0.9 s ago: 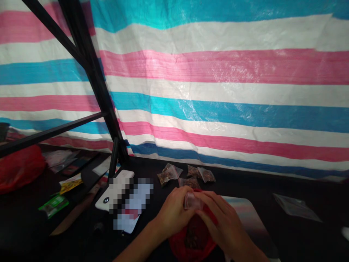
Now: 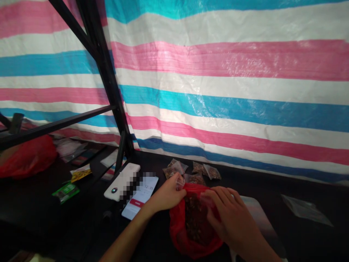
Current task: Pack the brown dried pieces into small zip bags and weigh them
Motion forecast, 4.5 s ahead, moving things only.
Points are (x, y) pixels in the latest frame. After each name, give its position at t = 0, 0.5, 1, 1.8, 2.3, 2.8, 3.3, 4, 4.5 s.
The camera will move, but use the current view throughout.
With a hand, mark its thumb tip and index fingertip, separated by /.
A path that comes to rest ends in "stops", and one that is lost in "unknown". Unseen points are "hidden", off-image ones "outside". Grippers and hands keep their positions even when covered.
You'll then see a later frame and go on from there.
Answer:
small clear plastic cup: (207, 200) (201, 206) (202, 207) (199, 196) (198, 196) (204, 198) (201, 201) (193, 219) (194, 216)
small clear zip bag: (179, 183) (180, 181) (182, 180) (193, 196) (194, 197) (186, 186) (187, 185) (181, 182) (170, 232)
red plastic bag of brown dried pieces: (194, 221) (195, 218) (197, 215) (196, 217) (196, 217) (196, 217) (197, 212) (191, 218) (194, 214)
left hand: (182, 191)/(183, 186) (184, 191)/(186, 186) (190, 189)/(188, 184) (196, 203)/(200, 194) (199, 199)/(197, 192) (190, 185)/(189, 185) (190, 194)/(189, 191) (189, 186)/(185, 183) (176, 224)/(169, 221)
right hand: (212, 205)/(202, 197) (204, 210)/(197, 199) (205, 209)/(196, 198) (205, 205)/(196, 192) (204, 202)/(198, 191) (212, 198)/(200, 191) (218, 210)/(198, 194) (203, 224)/(189, 213) (201, 221)/(189, 209)

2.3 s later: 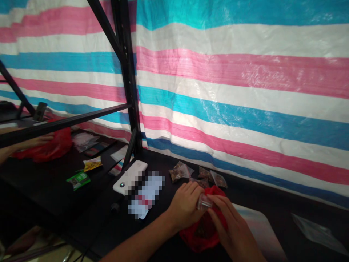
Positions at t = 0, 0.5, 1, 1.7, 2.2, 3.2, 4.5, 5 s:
small clear plastic cup: (206, 202) (210, 206) (206, 208) (198, 225) (199, 223) (198, 210) (209, 205) (213, 202)
small clear zip bag: (200, 203) (193, 191) (193, 190) (187, 186) (175, 234) (158, 215) (199, 206) (189, 187)
red plastic bag of brown dried pieces: (203, 226) (203, 226) (204, 219) (197, 224) (201, 220) (198, 219) stops
left hand: (205, 206)/(203, 198) (197, 190)/(195, 191) (196, 200)/(196, 196) (195, 192)/(191, 188) (182, 227)/(175, 224) (173, 215)/(168, 214) (212, 216)/(211, 209) (199, 190)/(196, 191)
right hand: (211, 210)/(205, 197) (218, 207)/(206, 198) (223, 221)/(203, 201) (207, 232)/(193, 219) (206, 229)/(194, 214) (201, 218)/(195, 204) (216, 213)/(209, 197) (215, 209)/(212, 199)

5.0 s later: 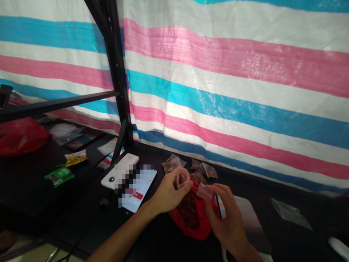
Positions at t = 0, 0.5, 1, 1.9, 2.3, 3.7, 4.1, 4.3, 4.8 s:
small clear plastic cup: (205, 192) (197, 199) (193, 203) (202, 191) (207, 191) (201, 200) (193, 205) (195, 205) (192, 208)
small clear zip bag: (182, 179) (166, 168) (178, 182) (190, 191) (190, 193) (182, 189) (181, 186) (179, 184) (178, 183)
red plastic bag of brown dried pieces: (192, 210) (190, 206) (191, 210) (199, 212) (199, 212) (194, 208) (191, 210) (190, 208) (187, 209)
left hand: (192, 181)/(190, 182) (173, 164)/(170, 166) (182, 193)/(180, 185) (195, 193)/(196, 193) (194, 192)/(195, 193) (183, 189)/(183, 189) (182, 186)/(182, 188) stops
right hand: (207, 198)/(204, 189) (202, 202)/(195, 194) (197, 208)/(190, 199) (206, 199)/(202, 187) (212, 199)/(207, 189) (209, 201)/(199, 194) (203, 206)/(191, 199) (203, 210)/(193, 201) (196, 214)/(188, 203)

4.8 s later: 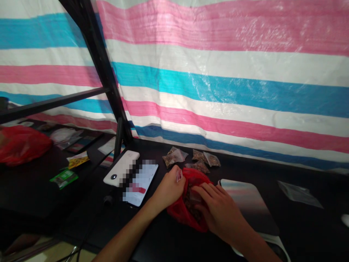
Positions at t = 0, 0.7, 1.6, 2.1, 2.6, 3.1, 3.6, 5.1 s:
small clear plastic cup: (195, 198) (197, 195) (200, 183) (208, 180) (208, 183) (213, 177) (200, 198) (186, 205)
small clear zip bag: (179, 175) (176, 172) (190, 185) (188, 179) (176, 224) (168, 207) hidden (179, 209)
red plastic bag of brown dried pieces: (189, 199) (191, 193) (201, 206) (201, 206) (197, 200) (202, 198) hidden (203, 212)
left hand: (182, 177)/(181, 180) (183, 173)/(181, 174) (201, 191)/(203, 187) (197, 181)/(195, 181) (183, 214)/(177, 221) (179, 200)/(174, 206) unknown
right hand: (199, 203)/(191, 193) (202, 201)/(192, 193) (207, 191)/(198, 179) (211, 188)/(206, 177) (209, 186)/(205, 179) (216, 181)/(211, 173) (205, 201)/(199, 195) (198, 211)/(183, 207)

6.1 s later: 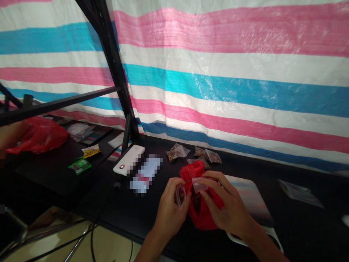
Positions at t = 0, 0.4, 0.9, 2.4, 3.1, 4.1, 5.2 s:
small clear zip bag: (180, 196) (181, 197) (180, 195) (181, 197) (180, 189) (171, 192) (247, 201)
red plastic bag of brown dried pieces: (201, 198) (201, 198) (201, 198) (204, 195) (200, 189) stops
left hand: (188, 193)/(188, 188) (190, 194)/(188, 183) (189, 192)/(188, 184) (187, 191)/(183, 196) (186, 182)/(185, 185) (178, 184)/(176, 187) (193, 202)/(200, 192)
right hand: (205, 191)/(196, 183) (203, 188)/(195, 179) (201, 188)/(194, 183) (207, 192)/(199, 188) (205, 188)/(198, 178) (202, 188)/(196, 177) (242, 183)/(237, 184)

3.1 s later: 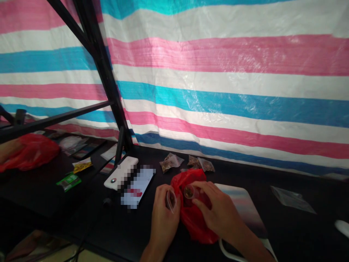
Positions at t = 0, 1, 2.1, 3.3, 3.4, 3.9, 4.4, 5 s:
small clear plastic cup: (190, 192) (187, 195) (191, 200) (188, 190) stops
small clear zip bag: (171, 201) (161, 206) (237, 210) (239, 208) (237, 206) (219, 189) (196, 195) (196, 197)
left hand: (177, 194)/(176, 196) (169, 196)/(167, 199) (185, 214)/(191, 203) (197, 223)/(200, 212) (196, 222)/(199, 211) (168, 201)/(175, 202) (166, 202)/(174, 205) (166, 202)/(173, 207)
right hand: (196, 198)/(189, 188) (193, 198)/(187, 187) (232, 191)/(228, 193) (234, 197)/(234, 193) (234, 207)/(235, 199) (216, 191)/(208, 182) (196, 195)/(188, 179) (198, 198)/(186, 185)

